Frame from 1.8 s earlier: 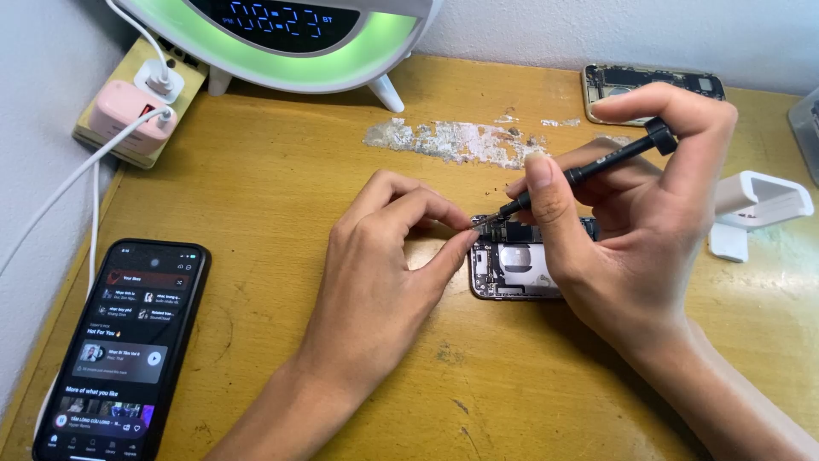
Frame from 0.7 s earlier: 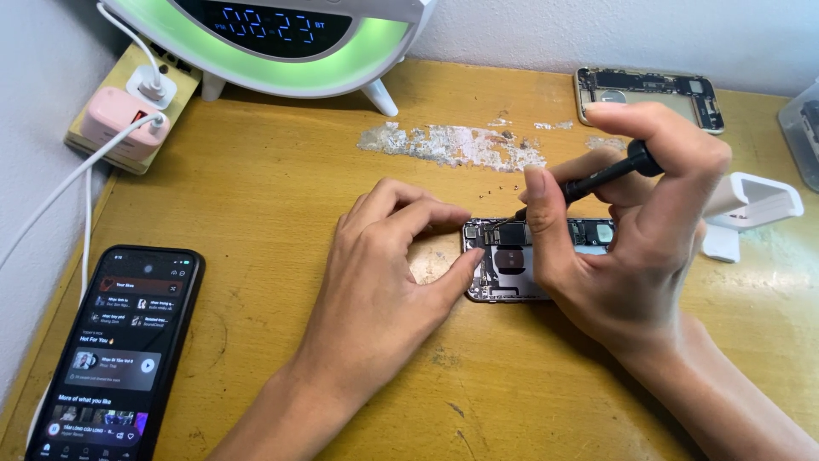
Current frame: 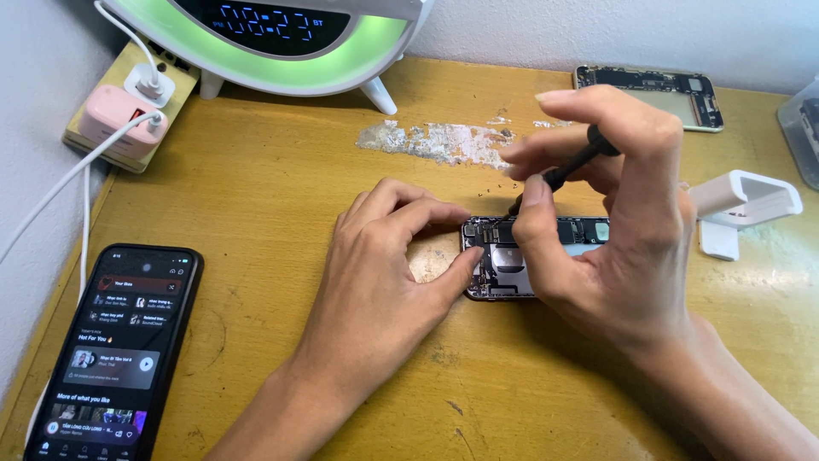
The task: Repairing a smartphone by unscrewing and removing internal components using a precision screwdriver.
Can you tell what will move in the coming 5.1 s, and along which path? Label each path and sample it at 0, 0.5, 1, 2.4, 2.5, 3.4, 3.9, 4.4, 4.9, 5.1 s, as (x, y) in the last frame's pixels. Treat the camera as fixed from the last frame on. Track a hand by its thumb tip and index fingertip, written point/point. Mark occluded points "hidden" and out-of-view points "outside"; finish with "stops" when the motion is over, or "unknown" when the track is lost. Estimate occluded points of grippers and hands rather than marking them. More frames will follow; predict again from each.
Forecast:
black precision screwdriver: (561, 174) (556, 172) (573, 152) (578, 168) (578, 169) (652, 172) (629, 172) (613, 171) (616, 170) (613, 181)
opened silver smartphone chassis: (527, 262) (532, 262) (540, 258) stops
right hand: (539, 180)/(560, 109) (530, 169)/(549, 107) (534, 153)/(605, 88) (535, 163)/(607, 101) (536, 162)/(606, 103) (617, 148)/(681, 101) (590, 155)/(644, 106) (571, 159)/(621, 106) (552, 163)/(617, 119) (579, 171)/(631, 113)

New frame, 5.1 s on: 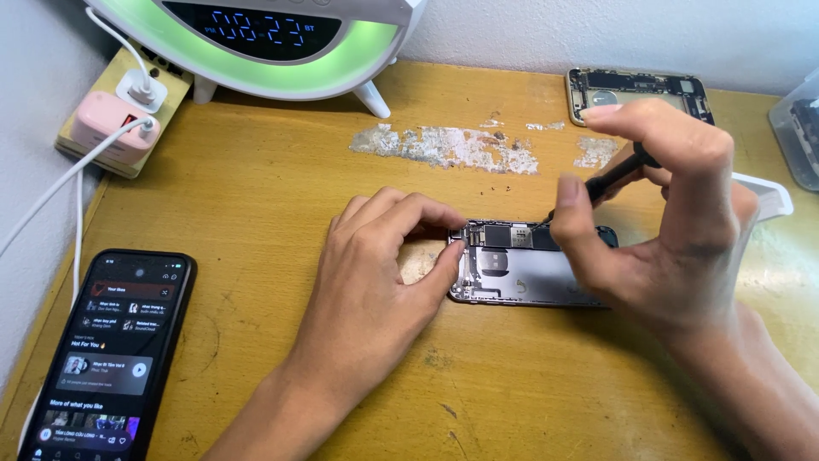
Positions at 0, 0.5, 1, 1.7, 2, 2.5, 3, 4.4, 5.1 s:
black precision screwdriver: (601, 183) (601, 188) (606, 179) (579, 166) (595, 170) (621, 240) (615, 237) (609, 247) (654, 235)
left hand: (457, 248)/(461, 230) (458, 249)/(460, 233) (459, 248)/(459, 230) (442, 250)/(457, 226) (452, 247)/(460, 227) (493, 282)/(487, 249) (488, 279)/(488, 270) (486, 283)/(489, 270) (496, 295)/(496, 237)
right hand: (568, 173)/(618, 116) (564, 173)/(614, 131) (573, 174)/(624, 115) (540, 169)/(616, 122) (550, 173)/(636, 131) (578, 236)/(675, 200) (574, 234)/(661, 199) (566, 251)/(658, 209) (611, 229)/(706, 181)

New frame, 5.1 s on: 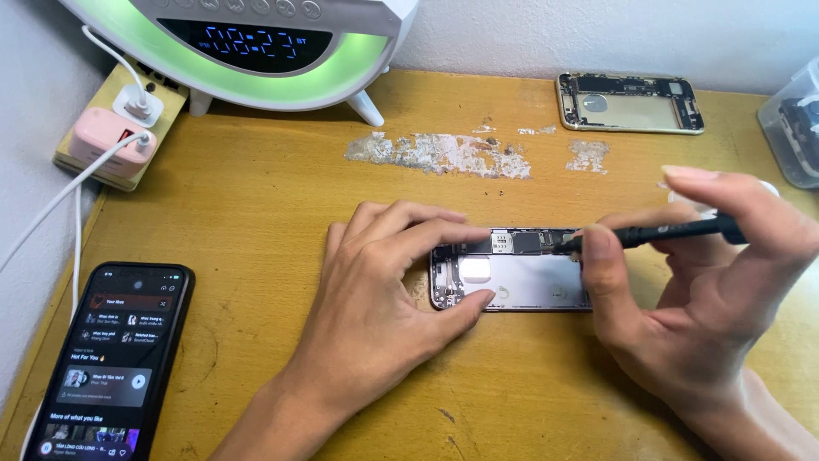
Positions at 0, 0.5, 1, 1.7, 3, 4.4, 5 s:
black precision screwdriver: (642, 236) (662, 213) (645, 212) (637, 213) (635, 209) (625, 200) (580, 211)
left hand: (490, 298)/(488, 241) (492, 299)/(485, 247) (491, 304)/(486, 251) (478, 297)/(485, 254) stops
right hand: (601, 231)/(690, 183) (625, 198)/(709, 154) (595, 205)/(686, 156) (606, 207)/(663, 160) (603, 205)/(652, 145) (593, 208)/(677, 201) (569, 226)/(615, 219)

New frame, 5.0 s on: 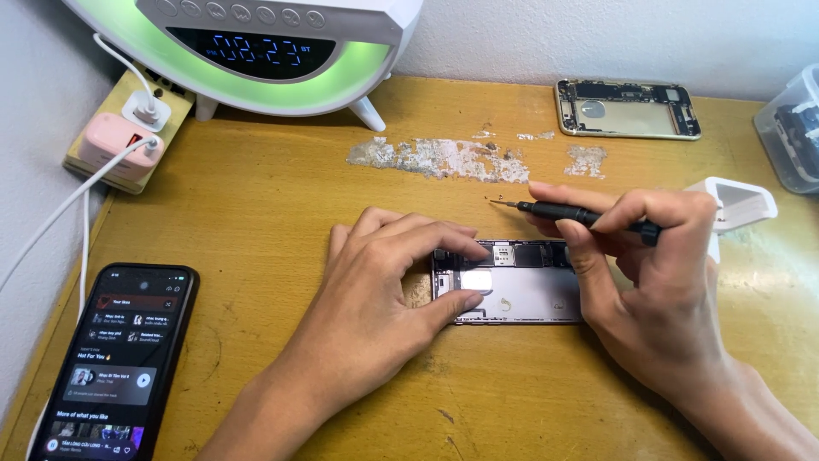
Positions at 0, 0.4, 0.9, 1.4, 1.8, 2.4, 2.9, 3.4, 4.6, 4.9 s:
black precision screwdriver: (578, 215) (574, 215) (575, 217) (582, 230) (583, 233) stops
left hand: (481, 299)/(484, 262) (482, 298)/(484, 262) (480, 299)/(484, 260) (484, 279)/(482, 259) (483, 277)/(479, 269) (480, 276)/(477, 271) (480, 278)/(477, 273) (481, 286)/(482, 264) stops
right hand: (568, 230)/(612, 224) (567, 231)/(609, 233) (570, 233)/(609, 228) (588, 221)/(634, 184) (583, 226)/(626, 192) (590, 227)/(635, 194) (582, 233)/(628, 197) (575, 240)/(633, 178) (579, 237)/(632, 184) (577, 239)/(628, 188)

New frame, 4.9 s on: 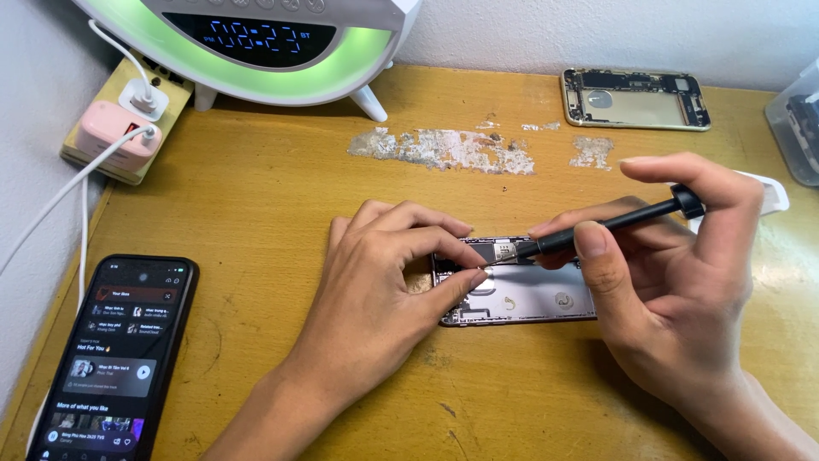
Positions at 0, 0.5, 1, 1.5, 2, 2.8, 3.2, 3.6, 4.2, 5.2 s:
black precision screwdriver: (591, 229) (593, 230) (594, 229) (682, 217) (679, 217) (673, 219) (641, 230) (633, 222) (636, 224) (684, 212)
right hand: (583, 230)/(636, 178) (580, 230)/(636, 175) (582, 229)/(638, 173) (652, 203)/(727, 148) (652, 202)/(721, 153) (640, 206)/(706, 156) (583, 234)/(662, 181) (579, 221)/(653, 172) (574, 230)/(658, 176) (629, 197)/(732, 151)

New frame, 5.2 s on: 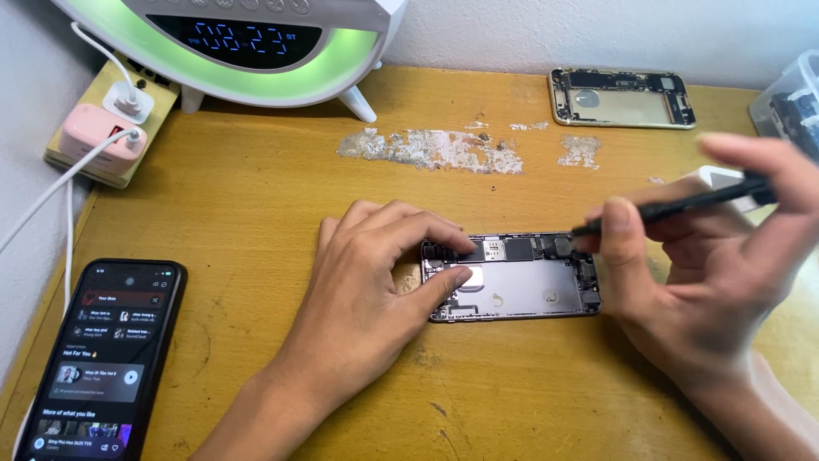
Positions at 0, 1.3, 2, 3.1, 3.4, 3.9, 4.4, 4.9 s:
black precision screwdriver: (665, 209) (610, 214) (583, 239) (584, 241) (585, 240) (665, 210) (657, 209) (647, 209)
left hand: (471, 276)/(472, 257) (475, 267)/(466, 242) (473, 272)/(469, 259) (472, 275)/(464, 266) (474, 279)/(461, 271) stops
right hand: (613, 195)/(711, 149) (594, 209)/(666, 196) (574, 238)/(633, 212) (570, 238)/(635, 206) (571, 236)/(637, 206) (652, 179)/(715, 152) (632, 191)/(691, 160) (619, 198)/(673, 149)

